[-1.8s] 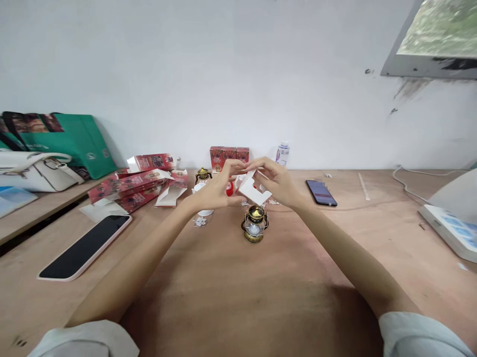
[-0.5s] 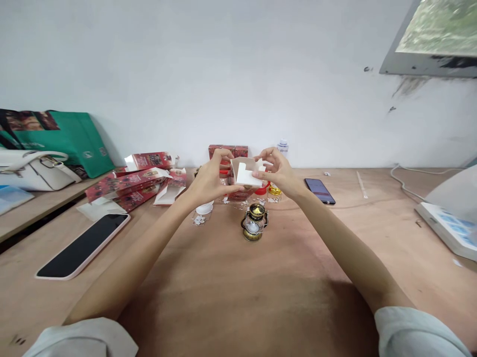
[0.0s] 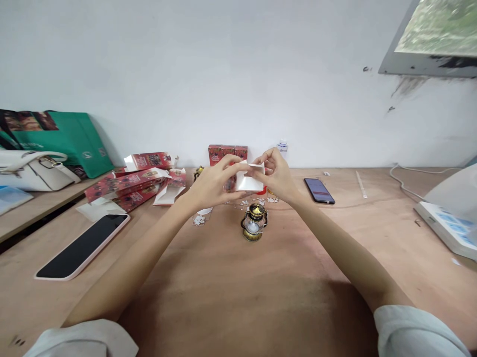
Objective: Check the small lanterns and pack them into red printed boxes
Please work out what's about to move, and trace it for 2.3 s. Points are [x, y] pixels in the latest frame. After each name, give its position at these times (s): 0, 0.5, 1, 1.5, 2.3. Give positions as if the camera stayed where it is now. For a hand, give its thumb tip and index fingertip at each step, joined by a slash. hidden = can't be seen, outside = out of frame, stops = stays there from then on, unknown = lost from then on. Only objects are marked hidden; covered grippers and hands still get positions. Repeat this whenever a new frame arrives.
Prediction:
left hand: [244, 191]/[250, 171] [241, 186]/[251, 164] [242, 192]/[235, 156] [242, 193]/[234, 158] [243, 190]/[235, 166]
right hand: [247, 171]/[263, 164] [251, 171]/[249, 166] [250, 175]/[249, 168] [249, 173]/[249, 170] [250, 173]/[252, 180]

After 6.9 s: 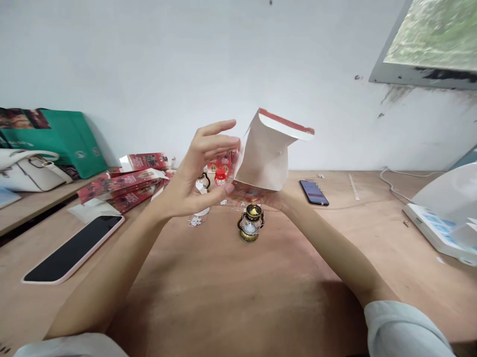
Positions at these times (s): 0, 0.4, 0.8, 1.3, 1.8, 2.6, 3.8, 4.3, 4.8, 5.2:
red printed box: [262, 161] [246, 156] [224, 167] [237, 201] [241, 203] [246, 208] [246, 208] [245, 205] [251, 202] [254, 186]
bronze mini lantern: [251, 222] [251, 222] [250, 222] [262, 189] [268, 167] [267, 169] [263, 174] [260, 182] [259, 189] [254, 177]
left hand: [233, 189]/[240, 147] [225, 188]/[243, 146] [223, 173]/[217, 144] [241, 198]/[238, 183] [246, 202]/[240, 184] [249, 204]/[243, 187] [249, 201]/[241, 185] [246, 202]/[244, 186] [250, 200]/[246, 176] [246, 190]/[237, 162]
right hand: [247, 171]/[239, 183] [253, 165]/[246, 179] [255, 224]/[243, 213] [285, 180]/[275, 171] [284, 158]/[282, 157] [274, 159]/[269, 141] [255, 186]/[250, 161] [259, 191]/[249, 176] [272, 177]/[268, 165] [271, 167]/[266, 160]

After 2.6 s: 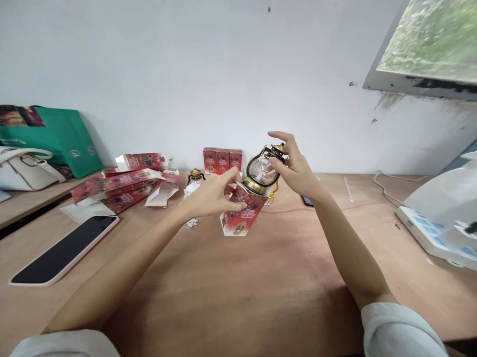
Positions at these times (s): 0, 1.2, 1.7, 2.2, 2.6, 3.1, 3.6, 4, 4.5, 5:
red printed box: [242, 209] [244, 209] [243, 207] [248, 204] [251, 188] [247, 197] [248, 204] [249, 205] [247, 201] [238, 197]
bronze mini lantern: [263, 171] [258, 176] [256, 183] [254, 190] [250, 178] hidden hidden hidden hidden hidden
left hand: [245, 205]/[240, 188] [246, 202]/[238, 186] [243, 203]/[241, 187] [247, 201]/[243, 177] [243, 191]/[234, 163] [242, 197]/[251, 178] [241, 199]/[249, 184] [242, 196]/[233, 172] [240, 189]/[235, 162] [238, 181]/[232, 149]
right hand: [271, 161]/[266, 143] [251, 187]/[247, 163] [256, 193]/[246, 178] [269, 178]/[264, 167] [267, 168]/[263, 162] [259, 180]/[255, 170] [265, 175]/[248, 173] [260, 184]/[243, 170] [255, 175]/[241, 174] [248, 181]/[238, 162]

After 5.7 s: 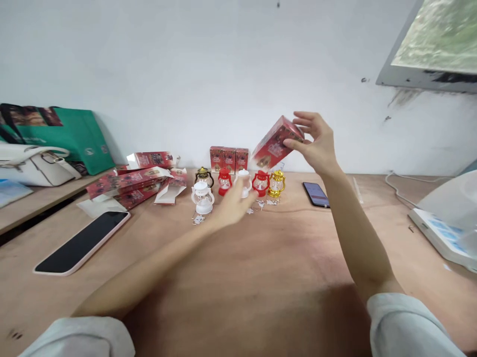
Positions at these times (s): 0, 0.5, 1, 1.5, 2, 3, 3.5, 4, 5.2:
red printed box: [277, 144] [259, 160] stops
white mini lantern: [203, 197] [203, 197] [203, 197] [203, 197] [203, 197] [229, 188] [241, 232] [251, 246] [249, 231]
left hand: [256, 194]/[252, 180] [273, 246]/[276, 233] [273, 246]/[277, 236] [274, 245]/[278, 235] [275, 246]/[277, 235] [273, 245]/[276, 234] [258, 243]/[244, 208] [246, 269]/[268, 236] [203, 211]/[204, 204]
right hand: [280, 144]/[288, 115] [257, 156]/[255, 144] [249, 159]/[251, 154] [237, 159]/[239, 151] [226, 165]/[229, 161] [234, 179]/[237, 184] [246, 211]/[243, 224] [234, 270]/[229, 233] [234, 257]/[236, 242]

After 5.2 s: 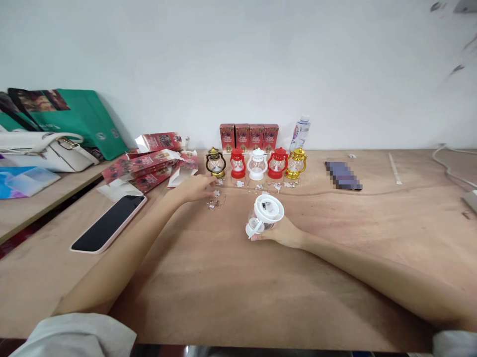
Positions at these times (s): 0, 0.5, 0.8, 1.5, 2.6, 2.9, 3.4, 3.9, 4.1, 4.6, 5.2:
white mini lantern: [265, 214] [262, 216] [260, 219] [258, 227] [260, 223] [259, 221] [258, 222] [258, 224] [257, 218] stops
button battery: hidden [215, 199] [229, 191] [266, 216] hidden hidden hidden hidden hidden hidden hidden
button battery: hidden hidden hidden hidden [216, 203] [217, 204] [260, 204] [264, 216] hidden hidden hidden
left hand: [216, 193]/[216, 187] [217, 201]/[216, 203] [230, 194]/[226, 196] [262, 214]/[270, 219] [214, 203]/[216, 205] [213, 205]/[216, 209] [257, 201]/[260, 200] [265, 214]/[267, 215] [247, 188]/[244, 188] [211, 202]/[213, 204] [211, 198]/[213, 199]
right hand: [250, 242]/[252, 226] [249, 242]/[250, 227] [248, 242]/[248, 224] [247, 237]/[255, 223] [254, 231]/[262, 221] [255, 229]/[263, 221] [254, 229]/[264, 221] [254, 229]/[264, 221] [253, 228]/[259, 216] [250, 229]/[258, 212] [249, 231]/[256, 211]

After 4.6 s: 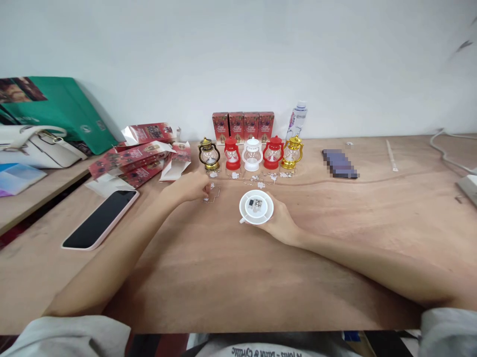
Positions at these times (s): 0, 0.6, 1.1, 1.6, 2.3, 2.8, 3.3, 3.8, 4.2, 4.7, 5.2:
white mini lantern: [256, 207] [256, 208] [256, 210] [255, 212] [253, 210] [256, 202] [261, 198] [260, 194] [260, 195] [258, 195] [256, 198]
small white battery cover: hidden hidden hidden hidden hidden hidden hidden [210, 182] [215, 178] [232, 176] [239, 182]
button battery: [206, 195] [208, 190] [255, 209] [255, 206] hidden hidden hidden hidden hidden hidden hidden
left hand: [205, 195]/[207, 197] [205, 190]/[207, 192] [252, 210]/[250, 215] [256, 206]/[253, 209] [251, 201]/[242, 206] [240, 203]/[251, 207] [226, 180]/[236, 181] [211, 188]/[212, 187] [217, 181]/[218, 179] [235, 177]/[228, 174] [247, 184]/[243, 181]
right hand: [245, 221]/[252, 204] [244, 223]/[251, 202] [245, 221]/[251, 206] [248, 220]/[260, 211] [245, 223]/[258, 211] [245, 221]/[251, 197] stops

